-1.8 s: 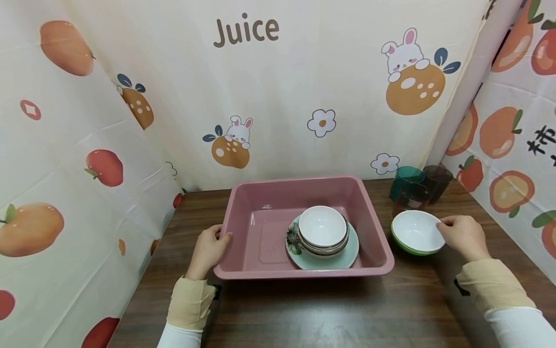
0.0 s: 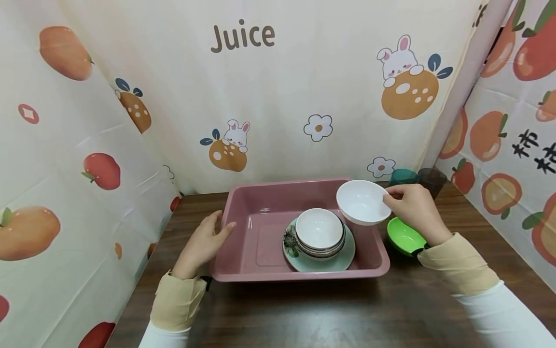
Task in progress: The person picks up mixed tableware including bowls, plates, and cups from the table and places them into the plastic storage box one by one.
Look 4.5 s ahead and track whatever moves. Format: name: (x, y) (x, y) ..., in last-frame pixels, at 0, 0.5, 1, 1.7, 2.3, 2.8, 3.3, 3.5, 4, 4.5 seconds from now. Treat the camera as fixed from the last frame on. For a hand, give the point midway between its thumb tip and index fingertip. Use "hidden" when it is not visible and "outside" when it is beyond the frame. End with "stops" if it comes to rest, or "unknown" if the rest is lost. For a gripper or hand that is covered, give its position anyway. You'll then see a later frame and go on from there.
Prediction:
white bowl: (363, 202) (344, 206) (326, 217) (324, 220) (320, 222) (319, 227) stops
left hand: (226, 217) (249, 200) (301, 207) (307, 208) (303, 209) (304, 215) (305, 215) (305, 216) (303, 217) (296, 207)
right hand: (387, 197) (366, 201) (348, 209) (344, 209) (370, 205) (368, 224) stops

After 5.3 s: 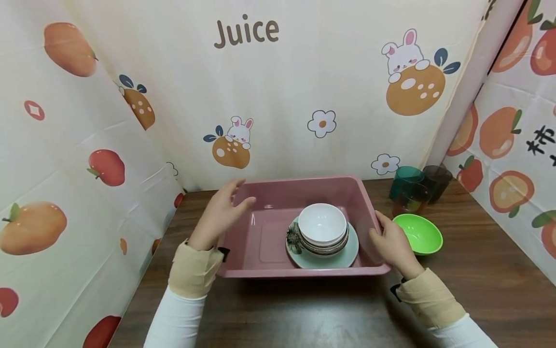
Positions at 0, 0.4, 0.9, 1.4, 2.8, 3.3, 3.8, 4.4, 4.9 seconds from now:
left hand: (250, 190) (219, 205) (228, 229) (230, 233) stops
right hand: (373, 221) (374, 221) (374, 220) (374, 221) (373, 220) (411, 207) (444, 215) (439, 233) (440, 236)

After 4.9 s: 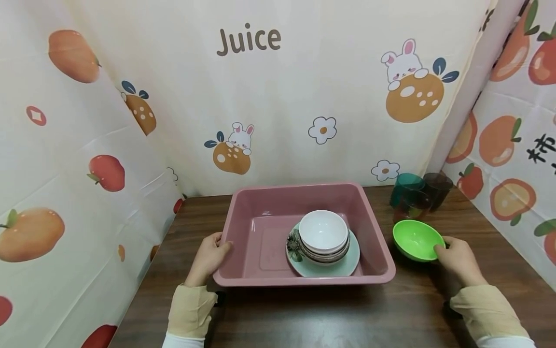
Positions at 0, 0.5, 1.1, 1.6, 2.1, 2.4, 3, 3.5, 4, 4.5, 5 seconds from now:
green plastic bowl: (419, 241) (411, 229) (401, 212) (365, 210) (339, 212) (330, 214) (323, 222) (324, 221) (324, 217) (322, 224) (321, 225)
left hand: (230, 242) (230, 240) (229, 240) (230, 239) (224, 207) (263, 198) (306, 213) (302, 212) (303, 209) (305, 215) (306, 217)

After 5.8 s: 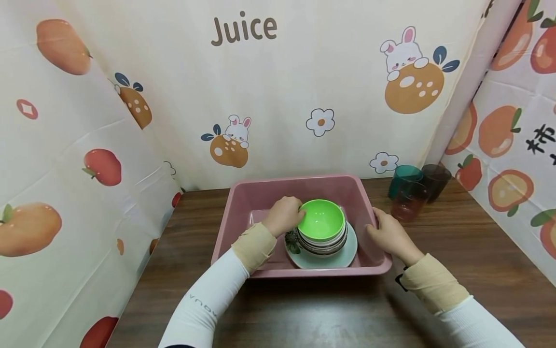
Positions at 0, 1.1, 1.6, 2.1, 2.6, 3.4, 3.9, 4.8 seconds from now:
left hand: (302, 215) (286, 199) (246, 195) (221, 213) (230, 234) stops
right hand: (369, 219) (370, 218) (370, 218) (370, 218) (370, 217) (408, 189) (437, 192) (420, 194)

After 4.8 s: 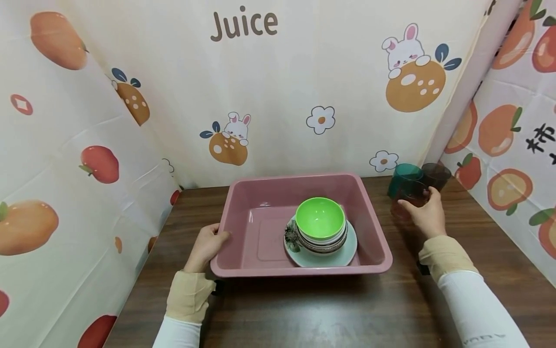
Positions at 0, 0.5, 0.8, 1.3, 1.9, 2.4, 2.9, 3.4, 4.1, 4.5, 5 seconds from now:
translucent pink cup: (408, 199) (409, 199) (409, 202) (408, 194) (391, 184) (361, 186) (337, 194) (313, 207) (298, 216) (280, 203) (263, 199)
left hand: (228, 234) (228, 235) (228, 235) (228, 235) (229, 234) (227, 224) (240, 199) (295, 201) (303, 205) (279, 192) (264, 187)
right hand: (420, 193) (417, 194) (419, 195) (417, 185) (399, 175) (365, 179) (338, 187) (313, 202) (303, 207) (346, 192) (379, 200)

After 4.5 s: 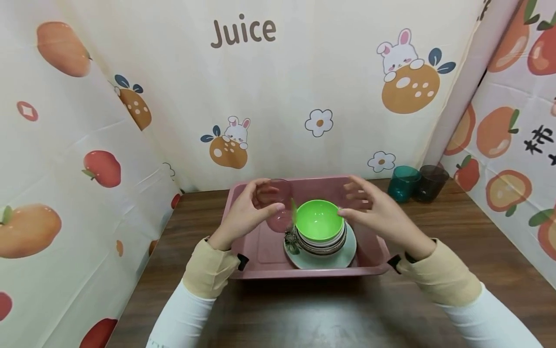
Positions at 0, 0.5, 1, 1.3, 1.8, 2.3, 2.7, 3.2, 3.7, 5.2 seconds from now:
translucent pink cup: (278, 205) (262, 201) (260, 205) (259, 207) (255, 207) stops
left hand: (278, 194) (264, 189) (261, 195) (259, 197) (255, 198) (255, 199) (255, 199) (253, 193) (227, 188) (225, 227)
right hand: (344, 194) (376, 202) (366, 221) (368, 222) (367, 222) (368, 223) (368, 223) (369, 220) (368, 221) (407, 191)

